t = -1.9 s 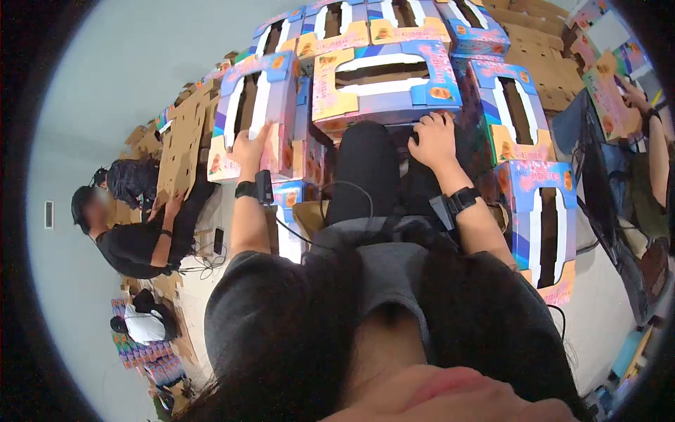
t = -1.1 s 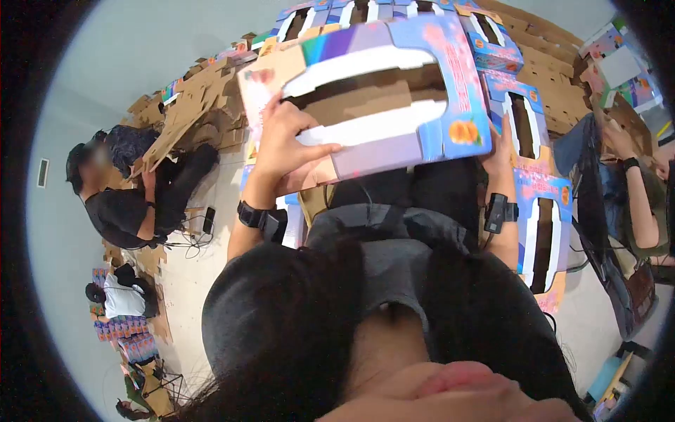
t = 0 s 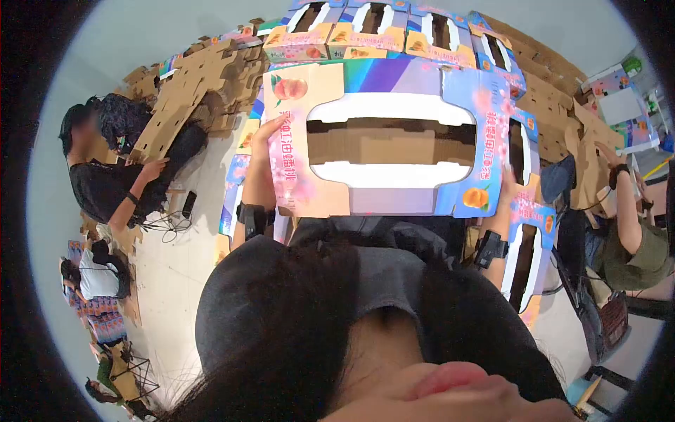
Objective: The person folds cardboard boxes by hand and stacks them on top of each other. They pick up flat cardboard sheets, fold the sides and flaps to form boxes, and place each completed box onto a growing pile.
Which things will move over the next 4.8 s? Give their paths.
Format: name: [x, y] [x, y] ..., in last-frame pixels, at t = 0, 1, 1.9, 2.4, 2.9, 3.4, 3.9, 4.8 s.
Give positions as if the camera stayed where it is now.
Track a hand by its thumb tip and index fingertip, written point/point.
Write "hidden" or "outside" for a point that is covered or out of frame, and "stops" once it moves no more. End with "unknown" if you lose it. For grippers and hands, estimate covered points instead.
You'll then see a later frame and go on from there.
colorful peach box: [388, 141] [410, 104] [564, 96] [535, 121] [526, 136] [523, 141] stops
left hand: [277, 119]/[287, 114] [335, 159]/[330, 140] [506, 132]/[497, 118] [512, 183]/[510, 171] [514, 190]/[501, 165] [510, 205]/[489, 168] [508, 204]/[487, 170] [505, 208]/[491, 172]
right hand: [509, 167]/[493, 151] [429, 165]/[441, 145] [584, 154]/[589, 138] [567, 154]/[567, 143] [551, 157]/[544, 157] [549, 165]/[545, 166] stops

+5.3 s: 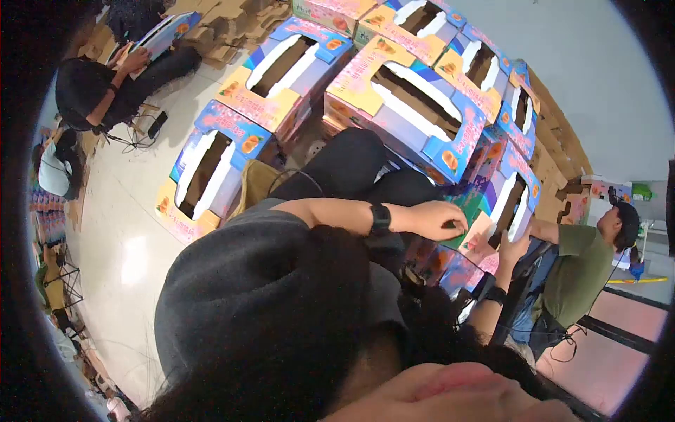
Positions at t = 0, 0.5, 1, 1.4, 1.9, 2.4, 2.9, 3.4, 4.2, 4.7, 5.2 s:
colorful peach box: [500, 207] [499, 225] stops
colorful peach box: [409, 108] [414, 103] [414, 105] [413, 104] [439, 61] [477, 122] [467, 217] [510, 219] [475, 136] [377, 109] [371, 108]
left hand: [458, 235]/[464, 228] [346, 90]/[317, 76] [347, 87]/[343, 96] [346, 70]/[334, 77] [312, 21]/[304, 15] [242, 58]/outside [290, 281]/[306, 180] [296, 298]/[340, 100] [342, 242]/[333, 123] [306, 204]/[303, 152] [287, 192]/[298, 148]
right hand: [506, 231]/[529, 226] [459, 158]/[484, 152] [456, 163]/[444, 161] [468, 160]/[461, 157] [483, 184]/[470, 165] [519, 256]/[521, 230] [513, 313]/[518, 294] [505, 306]/[508, 288] [511, 257]/[513, 226] [454, 195]/[441, 172] [447, 192]/[428, 170]

